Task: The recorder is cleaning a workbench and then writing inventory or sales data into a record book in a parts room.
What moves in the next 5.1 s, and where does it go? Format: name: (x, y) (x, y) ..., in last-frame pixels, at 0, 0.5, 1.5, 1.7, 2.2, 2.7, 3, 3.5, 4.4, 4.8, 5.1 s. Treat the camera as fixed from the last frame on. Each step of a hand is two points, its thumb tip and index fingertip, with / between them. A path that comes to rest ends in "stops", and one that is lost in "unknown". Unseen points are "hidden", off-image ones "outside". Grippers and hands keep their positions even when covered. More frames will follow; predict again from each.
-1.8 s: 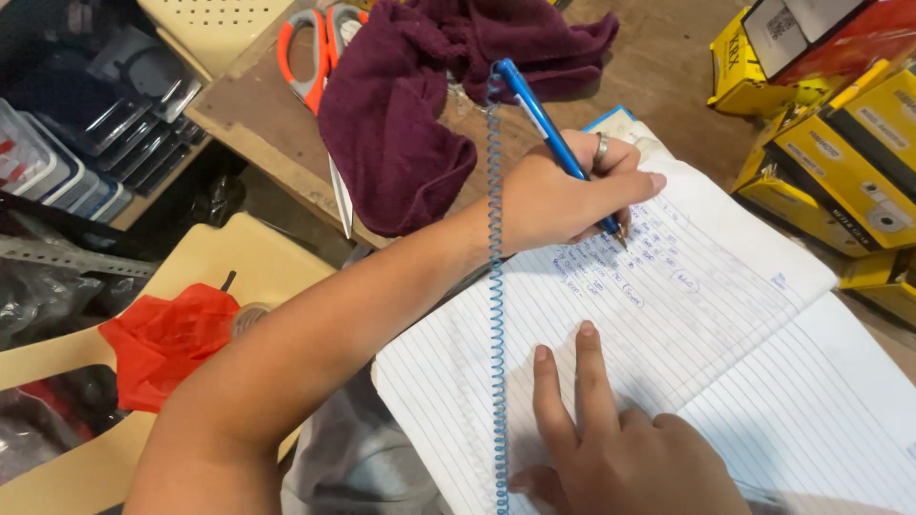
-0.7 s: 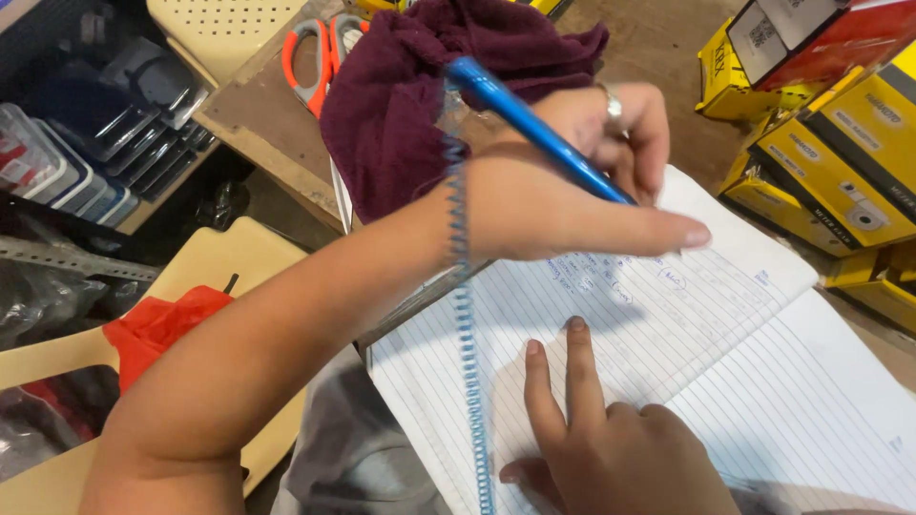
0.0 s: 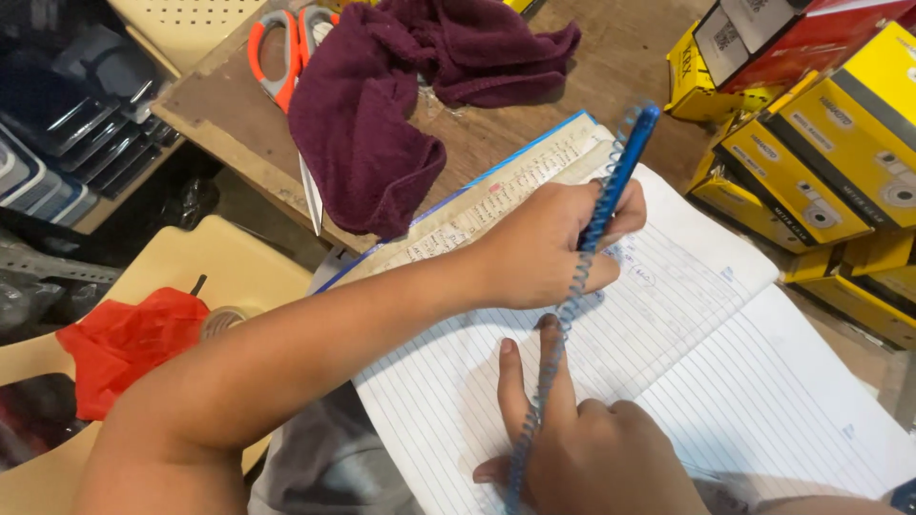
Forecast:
left hand: (607, 266)/(603, 238) (585, 257)/(578, 241) (584, 259)/(578, 243) (585, 259)/(580, 243) (587, 261)/(581, 243) (591, 261)/(583, 247) (589, 260)/(581, 245) (589, 261)/(583, 246) stops

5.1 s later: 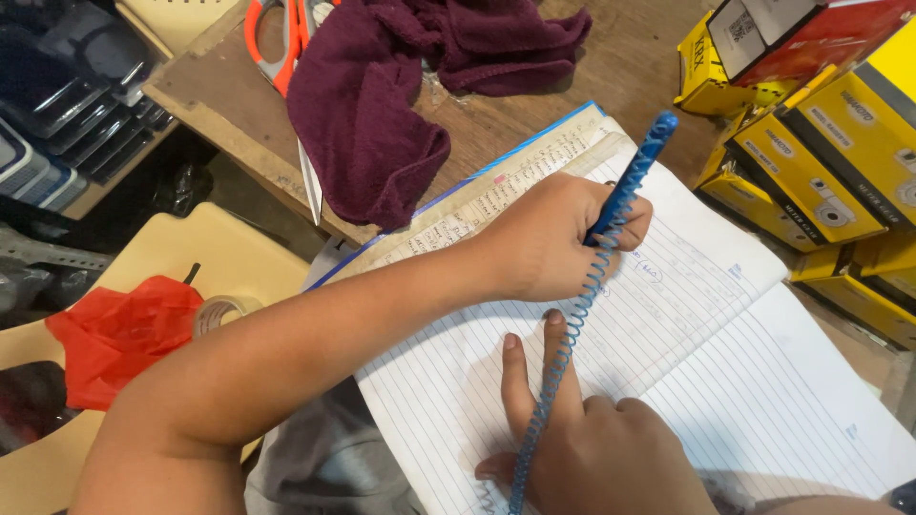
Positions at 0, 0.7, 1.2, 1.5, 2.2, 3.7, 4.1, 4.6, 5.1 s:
blue pen with coiled cord: (630, 180) (545, 131) (549, 181) (568, 205) (606, 187) (618, 192) (519, 136) (544, 138) (577, 162)
left hand: (603, 262)/(598, 247) (610, 166)/(573, 152) (658, 214)/(607, 196) (667, 280)/(645, 237) (605, 259)/(594, 252) (605, 253)/(609, 253) (576, 166)/(554, 159) (604, 153)/(593, 153) (645, 190)/(620, 178)
right hand: (491, 457)/(516, 345) (501, 467)/(514, 343) (499, 475)/(511, 336) (493, 464)/(511, 343) (472, 461)/(507, 337) (476, 462)/(502, 330) (478, 459)/(504, 335) (498, 483)/(506, 354) outside/(711, 434)

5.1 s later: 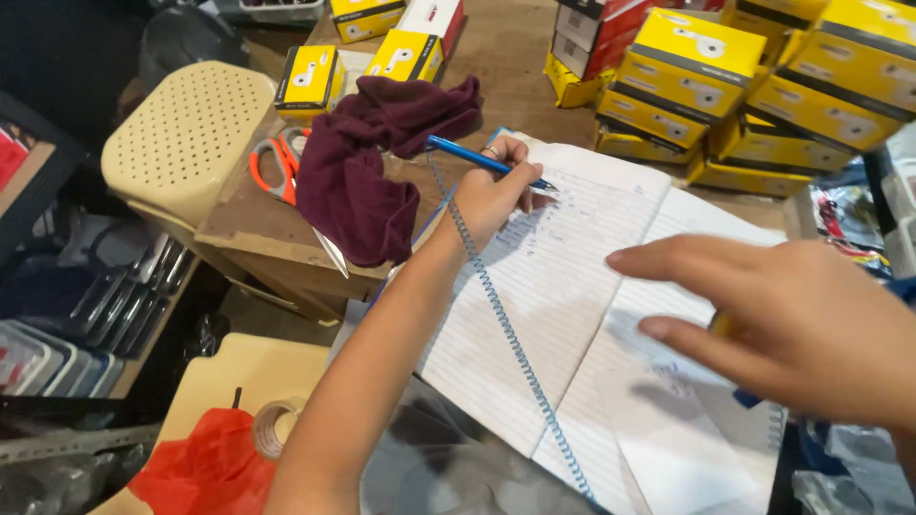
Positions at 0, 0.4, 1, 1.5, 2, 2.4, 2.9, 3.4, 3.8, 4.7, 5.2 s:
blue pen with coiled cord: (491, 164) (499, 169) (477, 173) (453, 181) (460, 183) (465, 194) (516, 176) (528, 177) (517, 164) (504, 198) (551, 172)
yellow pen holder with blue socket: (730, 351) hidden hidden hidden hidden hidden hidden hidden hidden (689, 339) (743, 261)
left hand: (539, 165)/(522, 164) (546, 168)/(528, 168) (524, 148)/(534, 162) (505, 146)/(501, 172) (513, 149)/(501, 134) (536, 184)/(516, 171) (587, 218)/(551, 205) (549, 214)/(539, 201) (542, 207)/(527, 203) (575, 175)/(578, 178) (588, 166)/(581, 172)
right hand: (650, 339)/(617, 267) (651, 469)/(639, 369) (594, 342)/(580, 284) (569, 303)/(550, 269) (577, 301)/(555, 279) (569, 308)/(554, 281) (561, 310)/(553, 289) (559, 311)/(553, 288) (561, 312)/(550, 285) (598, 285)/(572, 280) (678, 203)/(624, 216)

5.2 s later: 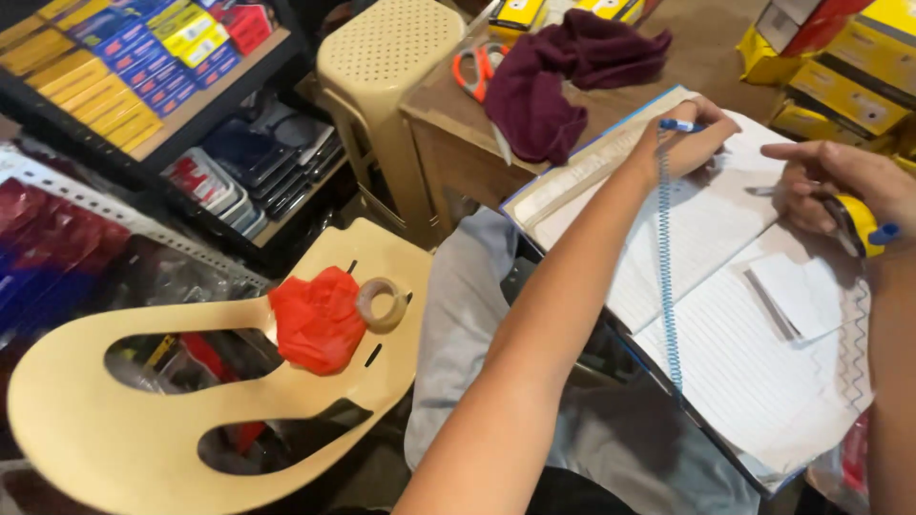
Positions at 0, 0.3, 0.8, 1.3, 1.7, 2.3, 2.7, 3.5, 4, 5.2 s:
blue pen with coiled cord: (690, 127) (654, 123) (619, 114) (629, 119) stops
left hand: (728, 127)/(718, 135) (707, 106)/(714, 113) (652, 87)/(667, 87) (668, 95)/(682, 98) stops
right hand: (809, 155)/(750, 165) (828, 164)/(772, 172) (827, 162)/(773, 170) (826, 164)/(773, 171) (822, 163)/(769, 175) stops

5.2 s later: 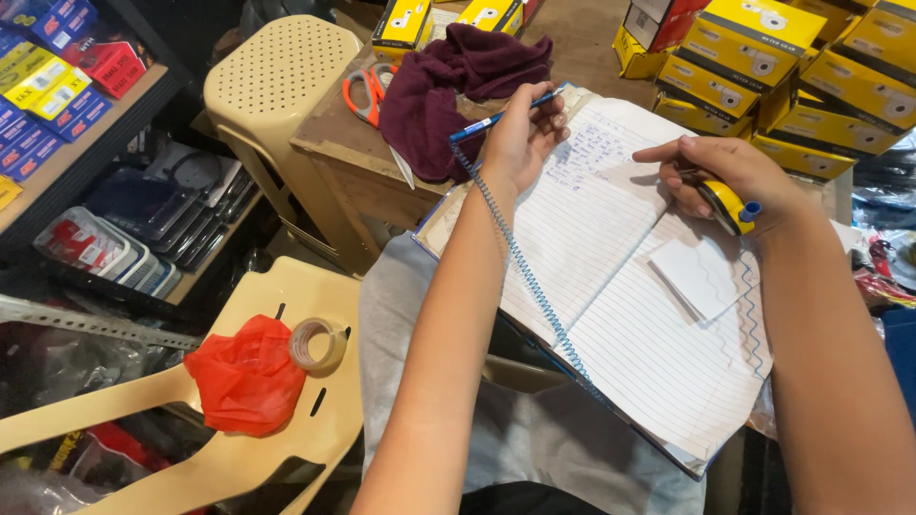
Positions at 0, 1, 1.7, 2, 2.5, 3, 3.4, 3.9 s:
blue pen with coiled cord: (507, 114) (496, 112) (487, 132) (487, 110) (498, 117) (484, 104) (505, 114) (645, 175)
yellow pen holder with blue socket: (728, 206) (653, 283) hidden hidden hidden (647, 265) (672, 230) (670, 240)
left hand: (540, 86)/(554, 88) (549, 90)/(558, 110) (546, 98)/(540, 94) (550, 101)/(538, 135) (559, 127)/(528, 159) (546, 120)/(531, 155) (567, 125)/(541, 161) (645, 210)/(628, 246)
right hand: (682, 142)/(641, 158) (584, 229)/(601, 204) (606, 266)/(562, 232) (594, 268)/(580, 242) (562, 288)/(558, 235) (555, 233)/(556, 221) (574, 198)/(562, 212) (592, 217)/(564, 211)

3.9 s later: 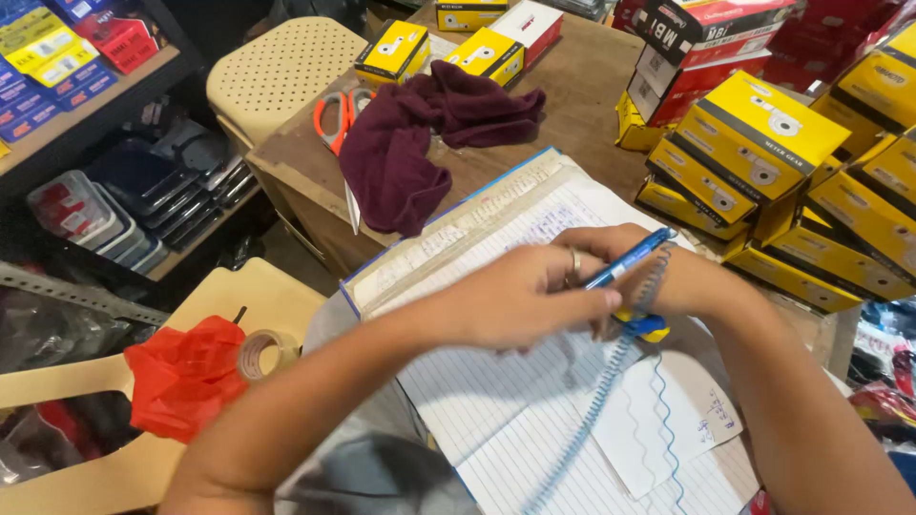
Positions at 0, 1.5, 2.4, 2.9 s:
blue pen with coiled cord: (618, 267) (528, 306) (541, 364) (562, 375)
yellow pen holder with blue socket: (644, 323) (633, 299) (621, 308) (630, 307)
left hand: (610, 304)/(592, 331) (532, 294)/(555, 298) (577, 351)/(590, 333) (606, 353)/(616, 326)
right hand: (573, 286)/(549, 273) (615, 202)/(582, 226) (585, 227)/(576, 232) (588, 233)/(579, 238)

